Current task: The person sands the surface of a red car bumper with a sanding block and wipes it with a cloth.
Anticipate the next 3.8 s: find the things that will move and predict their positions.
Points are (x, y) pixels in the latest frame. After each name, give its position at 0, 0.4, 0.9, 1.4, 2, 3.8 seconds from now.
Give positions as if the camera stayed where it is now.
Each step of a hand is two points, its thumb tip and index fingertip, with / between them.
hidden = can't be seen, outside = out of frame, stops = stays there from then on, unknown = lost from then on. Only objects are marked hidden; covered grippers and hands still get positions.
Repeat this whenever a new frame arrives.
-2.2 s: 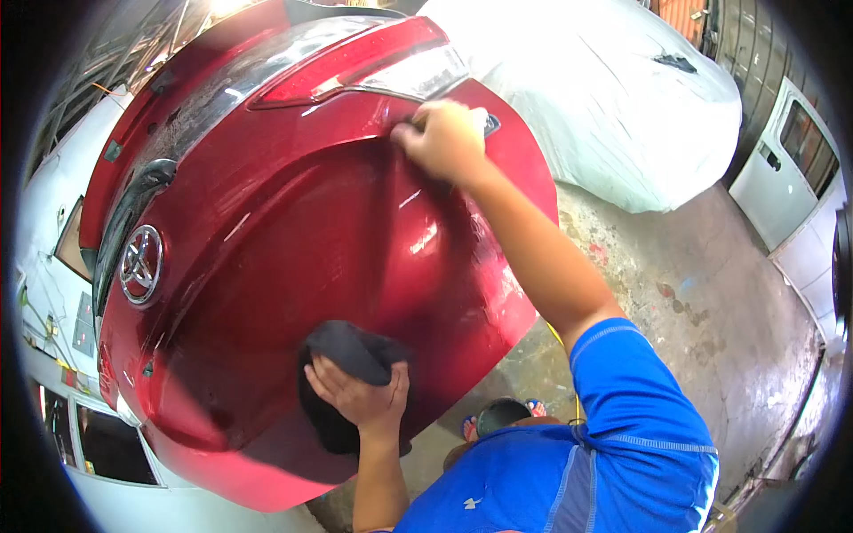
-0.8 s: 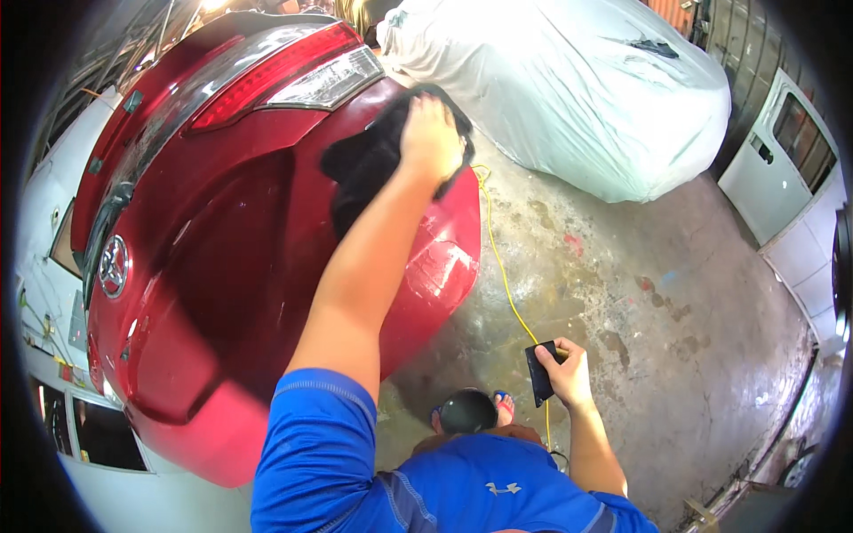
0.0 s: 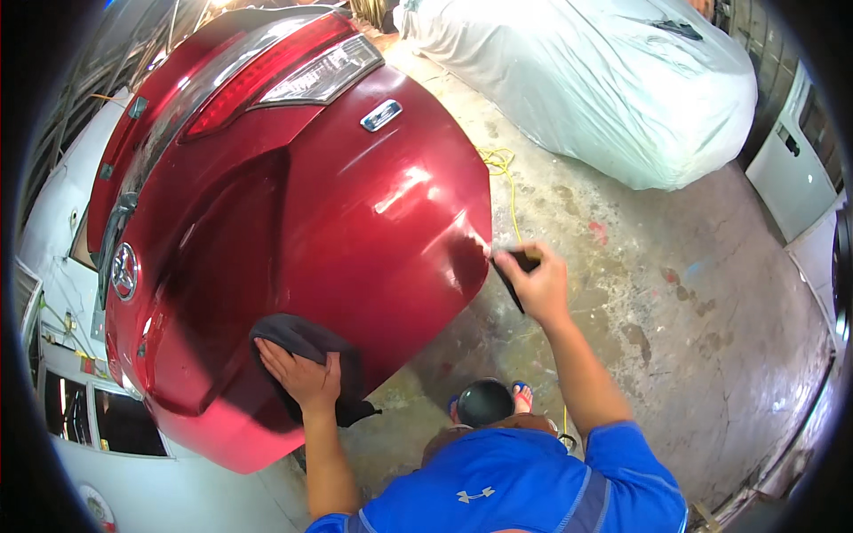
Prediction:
black cloth: (313, 362) (317, 352) (309, 383) (321, 423) (317, 404) (498, 378)
sanding block with black sandpaper: (516, 272) (476, 114) (437, 74) (442, 91) (445, 100) (569, 493)
left hand: (331, 348)/(283, 330) (349, 344)/(285, 328) (342, 386)/(271, 386) (327, 420)/(306, 416) (326, 403)/(290, 400) (501, 386)/(492, 382)
right hand: (497, 261)/(509, 257) (450, 117)/(465, 110) (412, 89)/(425, 87) (412, 106)/(430, 102) (414, 113)/(425, 108) (566, 489)/(574, 490)

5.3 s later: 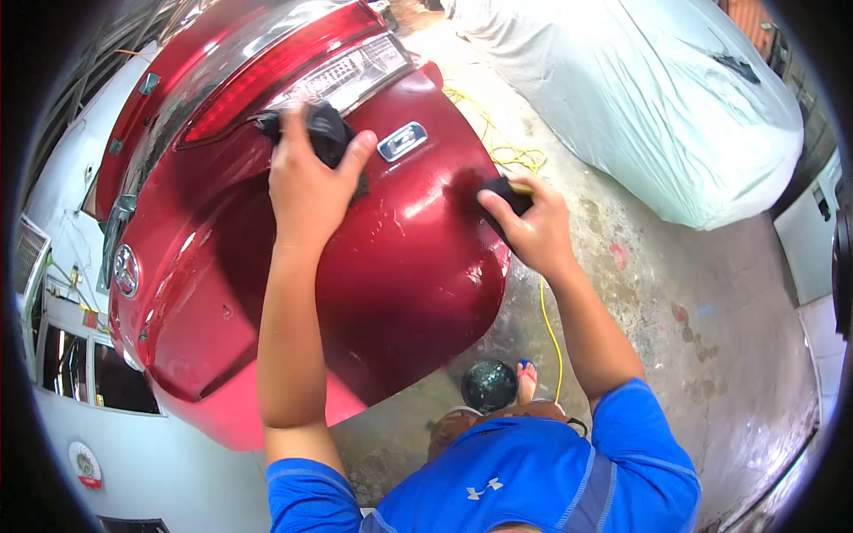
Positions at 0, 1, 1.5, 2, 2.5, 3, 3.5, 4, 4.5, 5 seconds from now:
black cloth: (323, 139) (321, 203) (314, 210) (330, 197) (346, 205) (345, 214) (342, 215) (346, 213) (341, 223) (334, 230)
sanding block with black sandpaper: (507, 203) (467, 84) (472, 107) (457, 62) (448, 64) (453, 60) (424, 76) (423, 72) (429, 71) (387, 119)
left hand: (366, 145)/(318, 115) (335, 223)/(300, 184) (332, 229)/(297, 190) (344, 220)/(308, 173) (366, 226)/(334, 177) (356, 237)/(325, 185) (365, 231)/(327, 184) (364, 230)/(329, 182) (358, 234)/(317, 192) (356, 239)/(311, 199)
right hand: (484, 201)/(499, 191) (436, 96)/(453, 91) (437, 112)/(454, 108) (428, 84)/(449, 80) (412, 87)/(424, 77) (421, 84)/(434, 69) (401, 94)/(414, 85) (395, 99)/(403, 87) (401, 98)/(412, 87) (389, 140)/(392, 119)

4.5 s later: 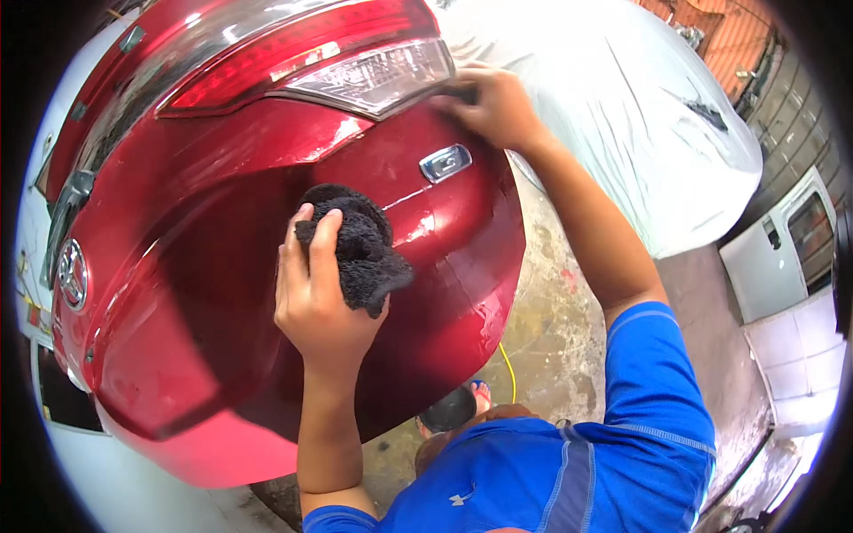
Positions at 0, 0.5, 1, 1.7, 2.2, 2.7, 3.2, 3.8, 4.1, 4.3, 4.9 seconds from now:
black cloth: (356, 248) (346, 255) (347, 252) (357, 249) (341, 257) (348, 251) (344, 257) (343, 258) (337, 258) (349, 251) (340, 251)
sanding block with black sandpaper: (458, 92) (408, 135) (404, 136) (483, 102) (500, 159) (463, 91) (498, 140) (508, 190) (507, 194) (504, 140) (425, 228)
left hand: (370, 261)/(335, 209) (367, 267)/(325, 216) (382, 260)/(326, 216) (369, 259)/(328, 215) (360, 257)/(319, 216) (373, 259)/(322, 221) (358, 255)/(318, 218) (364, 259)/(316, 222) (358, 258)/(313, 218) (366, 255)/(326, 214) (352, 268)/(328, 212)
right hand: (424, 115)/(435, 105) (407, 159)/(412, 135) (393, 149)/(398, 133) (452, 108)/(472, 103) (459, 145)/(481, 140) (445, 116)/(464, 113) (467, 126)/(481, 120) (478, 164)/(489, 156) (469, 171)/(488, 173) (477, 151)/(492, 158) (452, 179)/(466, 191)

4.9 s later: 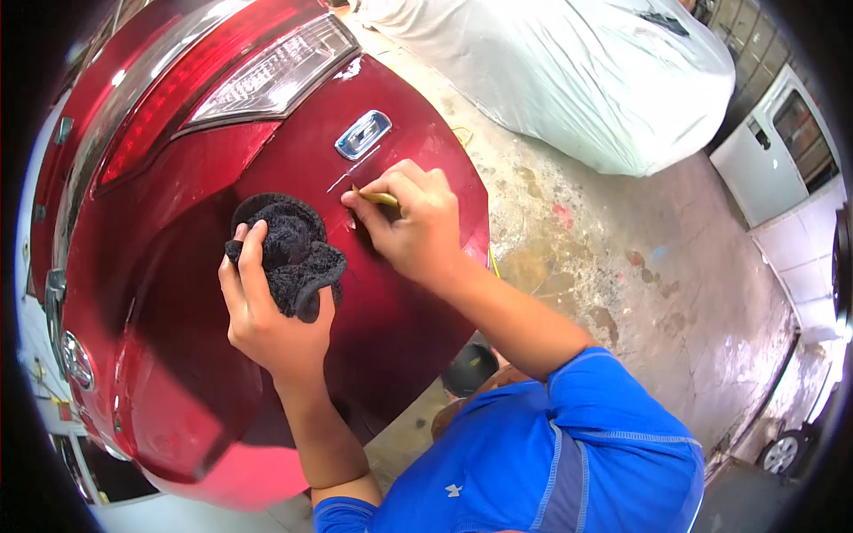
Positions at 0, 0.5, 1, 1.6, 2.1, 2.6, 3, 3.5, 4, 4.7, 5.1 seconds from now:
black cloth: (289, 253) (288, 257) (295, 254) (296, 251) (271, 347) (287, 330) (292, 321) (295, 322) (296, 326) (297, 340) (285, 354)
sanding block with black sandpaper: (376, 203) (374, 269) (527, 159) (432, 216) (377, 152) (387, 229) (368, 202) (329, 234) (323, 206) (330, 137) (305, 231)
left hand: (308, 267)/(264, 220) (314, 266)/(265, 222) (313, 264)/(268, 221) (314, 268)/(271, 223) (291, 339)/(239, 321) (313, 341)/(250, 316) (323, 330)/(256, 306) (324, 331)/(259, 304) (327, 337)/(263, 309) (307, 343)/(268, 327) (324, 365)/(266, 336)
right hand: (390, 145)/(410, 152) (386, 222)/(395, 237) (527, 140)/(535, 144) (425, 230)/(427, 200) (358, 185)/(361, 161) (405, 256)/(390, 227) (374, 227)/(381, 203) (337, 276)/(343, 246) (328, 249)/(306, 194) (302, 200)/(303, 143) (298, 261)/(295, 196)

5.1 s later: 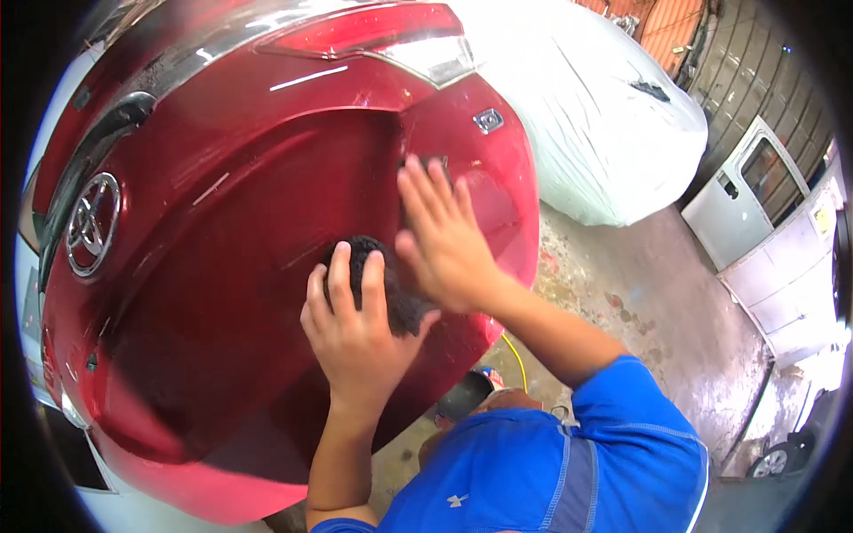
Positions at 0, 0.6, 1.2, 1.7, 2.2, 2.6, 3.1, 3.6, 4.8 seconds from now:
black cloth: (384, 282) (391, 289) (377, 309) (386, 300) (370, 315) (368, 314) (458, 144) (365, 243) (353, 259)
sanding block with black sandpaper: (424, 180) (462, 121) (451, 185) (458, 118) (466, 116) (457, 125) (465, 254) (460, 120) (447, 142)
left hand: (413, 306)/(383, 251) (397, 310)/(380, 261) (393, 317)/(362, 273) (395, 317)/(374, 265) (374, 337)/(343, 277) (379, 327)/(353, 278) (442, 154)/(452, 105) (345, 243)/(364, 195) (341, 266)/(350, 215)
right hand: (408, 205)/(423, 150) (402, 148)/(429, 107) (437, 201)/(448, 148) (429, 151)/(442, 110) (425, 170)/(445, 124) (431, 156)/(447, 117) (435, 299)/(460, 246) (430, 145)/(450, 109) (393, 184)/(423, 136)

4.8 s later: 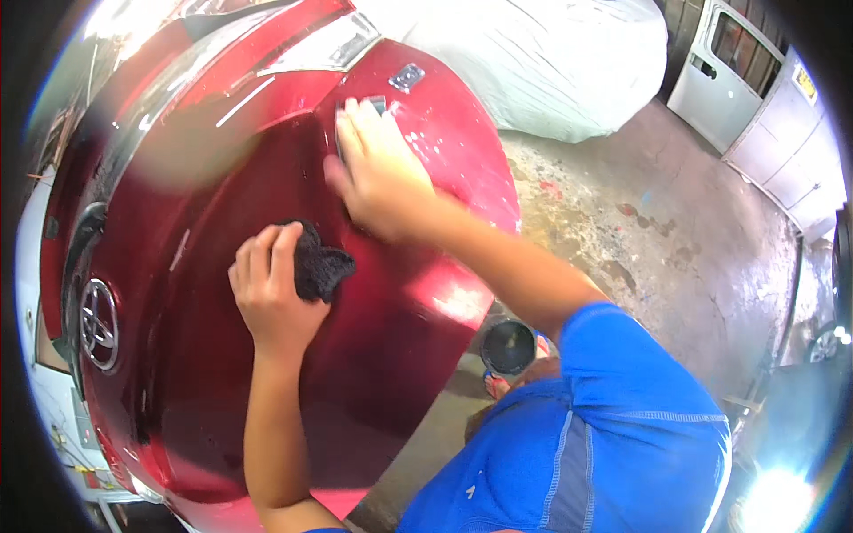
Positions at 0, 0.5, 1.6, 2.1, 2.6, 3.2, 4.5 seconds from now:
black cloth: (317, 264) (306, 269) (329, 278) (359, 208) (334, 189) (342, 218) (352, 221)
sanding block with black sandpaper: (363, 120) hidden (458, 95) (438, 82) (377, 61) hidden hidden
left hand: (312, 274)/(295, 228) (308, 278)/(290, 232) (329, 285)/(312, 240) (351, 222)/(331, 158) (351, 191)/(310, 152) (352, 229)/(333, 171) (361, 232)/(340, 178)
right hand: (327, 182)/(340, 124) (364, 203)/(372, 146) (425, 126)/(448, 89) (440, 109)/(421, 72) (368, 110)/(356, 81) (397, 76)/(404, 63) (383, 89)/(395, 76)

